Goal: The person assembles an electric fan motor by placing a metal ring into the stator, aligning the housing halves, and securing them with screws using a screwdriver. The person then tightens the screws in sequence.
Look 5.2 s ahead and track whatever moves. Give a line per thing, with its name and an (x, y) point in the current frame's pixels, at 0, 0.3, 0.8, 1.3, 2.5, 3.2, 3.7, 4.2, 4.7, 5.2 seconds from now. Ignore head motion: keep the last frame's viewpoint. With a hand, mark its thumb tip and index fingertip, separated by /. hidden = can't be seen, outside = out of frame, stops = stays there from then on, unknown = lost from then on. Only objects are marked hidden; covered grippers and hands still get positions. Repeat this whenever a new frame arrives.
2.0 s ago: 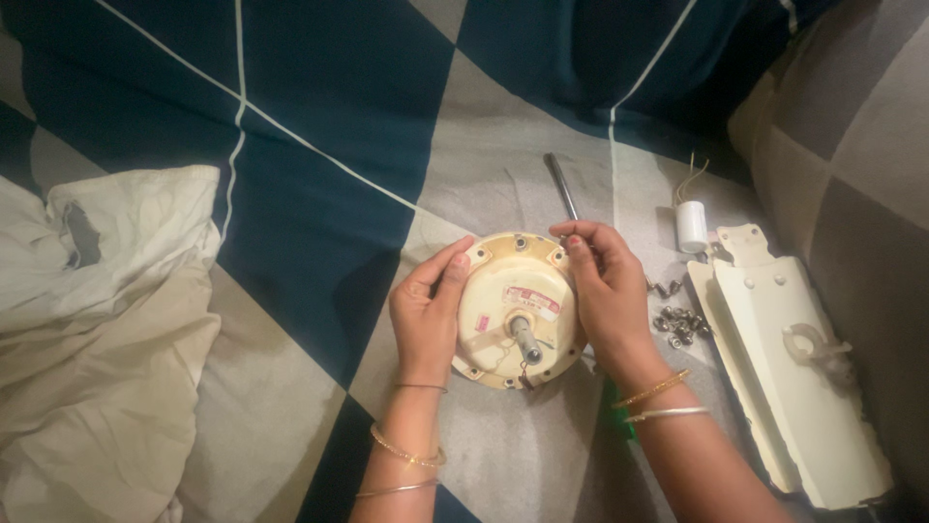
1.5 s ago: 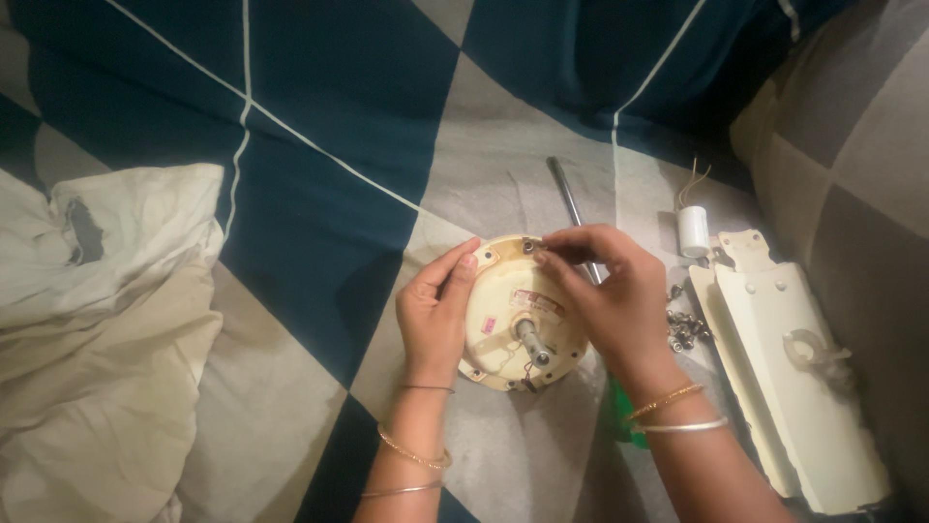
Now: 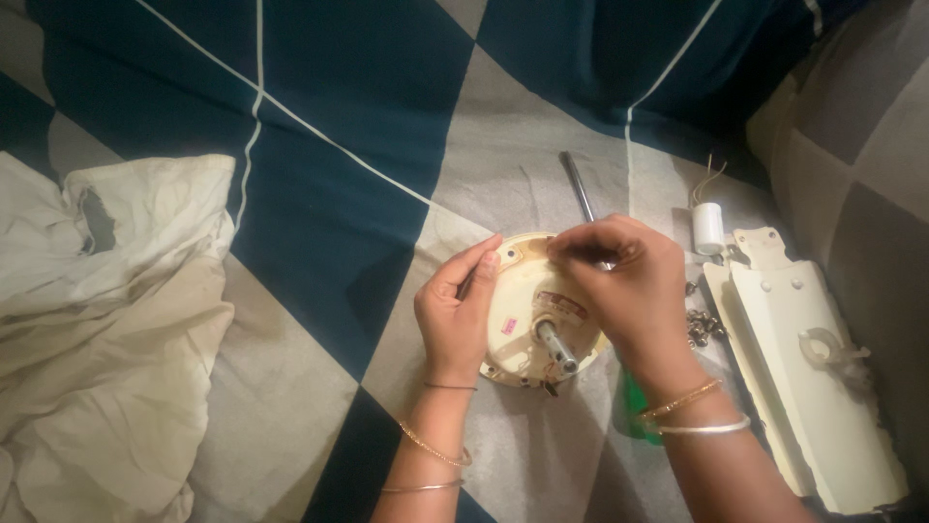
green-handled screwdriver: (607, 267) (607, 267) (607, 267) (607, 267) (757, 131) (741, 119) (739, 108) (716, 102) (699, 91) (688, 88)
small metal screw: (553, 248) (552, 247) (549, 246) (526, 245) (526, 245) (501, 251) (509, 241) stops
left hand: (493, 257)/(495, 237) (494, 257)/(496, 237) (493, 257)/(495, 239) (489, 257)/(492, 239) (484, 277)/(478, 261) stops
right hand: (564, 258)/(559, 243) (558, 255)/(555, 235) (555, 256)/(554, 237) (589, 240)/(590, 225) (850, 160)/(764, 143) (848, 147)/(752, 129) (816, 157)/(767, 118) (796, 132)/(731, 116) (824, 71)/(750, 56) (760, 124)/(754, 115)

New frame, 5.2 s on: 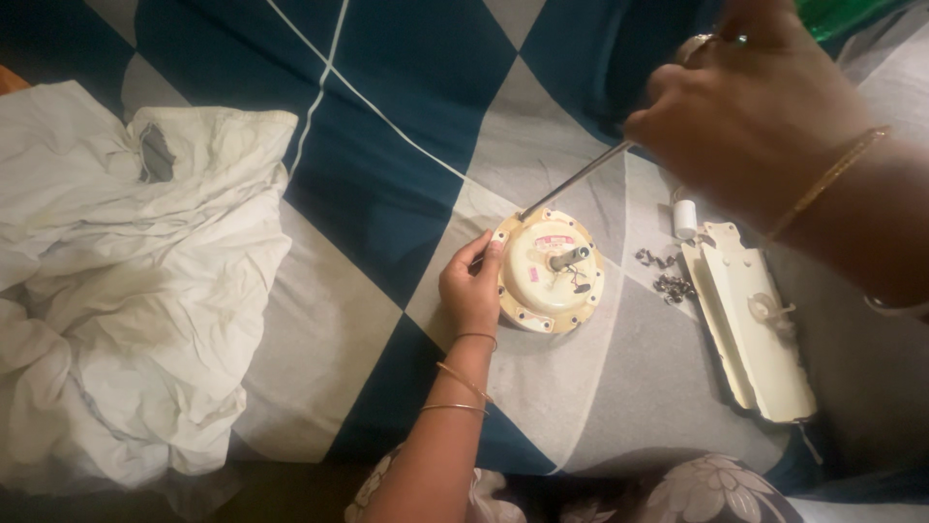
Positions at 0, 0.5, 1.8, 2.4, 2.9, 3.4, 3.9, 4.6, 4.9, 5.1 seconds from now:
green-handled screwdriver: (668, 113) (608, 97) (552, 21) (559, 29) (548, 46) (537, 46) (523, 53) (537, 55) (509, 58) (496, 68)
left hand: (497, 243)/(492, 232) (490, 239)/(483, 221) (534, 120)/(529, 112) (538, 116)/(537, 110) (522, 118)/(541, 113) (511, 125)/(533, 124) (514, 132)/(529, 108) (496, 146)/(507, 142) (513, 154)/(508, 140) (489, 151)/(495, 140)
right hand: (710, 144)/(707, 138) (630, 148)/(625, 146) (536, 4)/outside (514, 17)/outside (526, 49)/(543, 2) (522, 57)/(537, 4) (500, 75)/(518, 53) (512, 94)/(515, 80) (482, 111)/(495, 91) (483, 117)/(488, 106)

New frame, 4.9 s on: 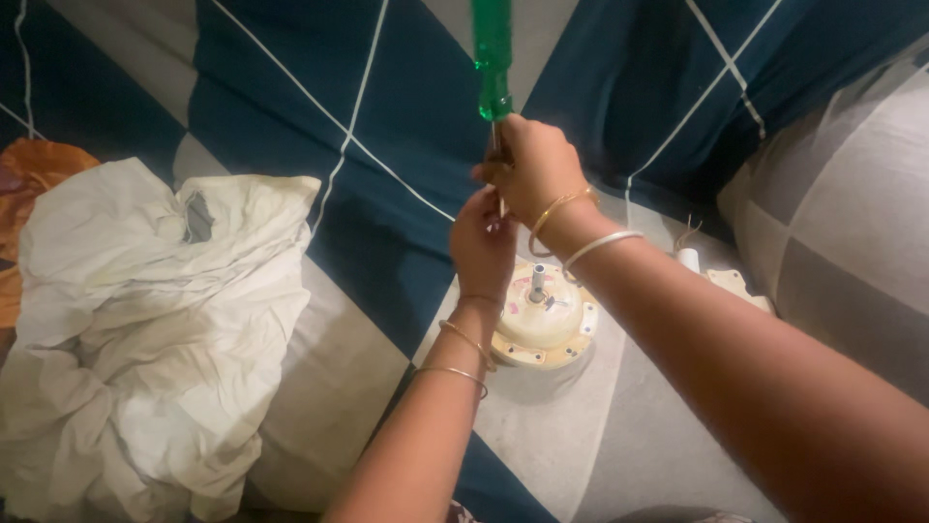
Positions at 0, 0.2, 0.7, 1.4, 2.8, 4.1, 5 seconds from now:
round cream fan motor: (543, 315) (543, 315) (543, 315) (543, 315) (536, 324) (549, 337) (544, 330)
green-handled screwdriver: (496, 131) (488, 139) (481, 137) (495, 133) (637, 153) (630, 146) (642, 180)
left hand: (512, 207)/(507, 196) (494, 206)/(499, 197) (510, 205)/(506, 206) (520, 212)/(513, 208) (541, 307)/(489, 249) (566, 334)/(541, 287) (583, 344)/(533, 300)
right hand: (482, 172)/(491, 156) (483, 177)/(487, 168) (482, 172)/(489, 160) (489, 172)/(498, 154) (617, 188)/(615, 185) (617, 181)/(614, 180) (636, 211)/(622, 209)

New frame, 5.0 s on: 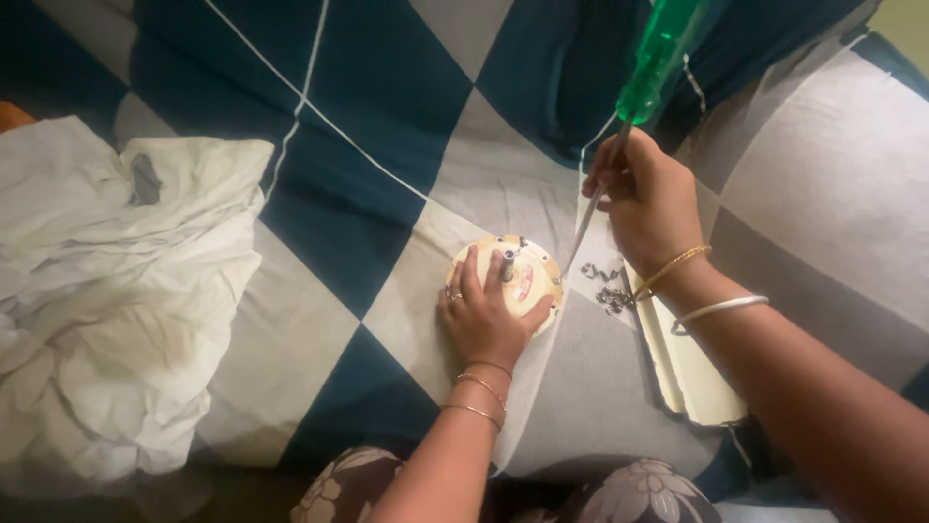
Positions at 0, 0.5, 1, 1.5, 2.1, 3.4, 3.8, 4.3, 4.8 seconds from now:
round cream fan motor: (509, 288) (513, 289) (521, 284) (513, 305) (513, 305) (537, 313) (533, 312) stops
green-handled screwdriver: (621, 137) (629, 137) (627, 157) (656, 168) (669, 177) (710, 186) (692, 193) (684, 202) (677, 206)
small metal screw: (557, 280) (560, 282) (563, 281) hidden hidden (579, 308) (575, 303) stops
left hand: (547, 300)/(499, 256) (552, 302)/(502, 257) (549, 310)/(505, 251) (660, 147)/(647, 120) (624, 232)/(607, 170) (551, 334)/(503, 268) (549, 330)/(500, 268) stops
right hand: (612, 169)/(598, 167) (610, 176)/(603, 173) (617, 190)/(605, 187) (621, 212)/(621, 193) (714, 167)/(685, 131) (751, 159)/(753, 117) (746, 171)/(720, 102) (756, 164)/(734, 142) (732, 173)/(715, 142)

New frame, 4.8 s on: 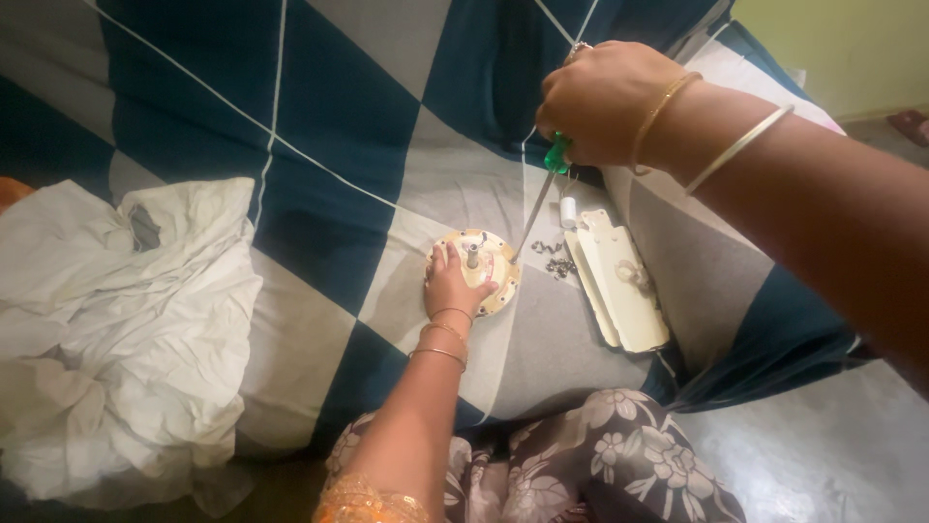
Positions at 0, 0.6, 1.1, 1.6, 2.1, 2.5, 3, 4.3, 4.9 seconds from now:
green-handled screwdriver: (552, 176) (543, 174) (552, 175) (584, 184) (562, 180) (562, 168) (568, 179) (536, 187) (529, 187)
right hand: (580, 148)/(568, 128) (554, 153)/(558, 123) (558, 156)/(579, 123) (638, 167)/(628, 150) (606, 163)/(611, 141) (614, 136)/(618, 123) (607, 155)/(621, 142) (559, 170)/(568, 151) (547, 181)/(552, 158)

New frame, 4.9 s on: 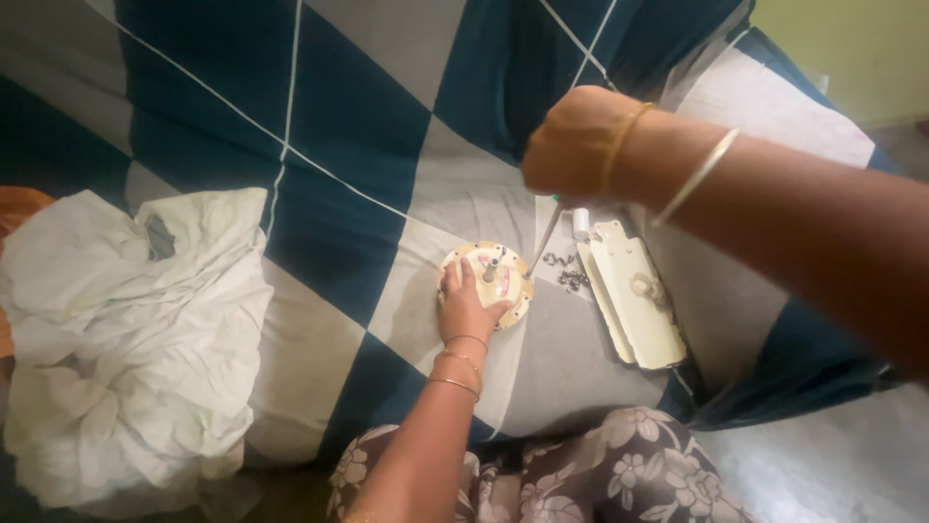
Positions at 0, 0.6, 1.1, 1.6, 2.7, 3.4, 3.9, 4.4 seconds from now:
round cream fan motor: (489, 285) (491, 283) (488, 282) (487, 282) (487, 258) (488, 271) (487, 273) (485, 286)
green-handled screwdriver: (559, 208) (580, 203) (573, 200) (576, 202) (534, 254) (524, 265) stops
small metal screw: (528, 278) (531, 276) (524, 275) (527, 277) (519, 257) stops
left hand: (510, 305)/(464, 259) (510, 304)/(463, 259) (510, 304)/(466, 257) (509, 305)/(468, 258) (495, 282)/(467, 255) (486, 273)/(471, 246) (487, 272)/(454, 256) (439, 263)/(431, 252)
right hand: (579, 204)/(584, 179) (627, 184)/(608, 170) (597, 185)/(600, 174) (580, 176)/(593, 167) (551, 287)/(554, 275) (562, 266)/(563, 260) (560, 272)/(564, 267) (534, 284)/(529, 282)

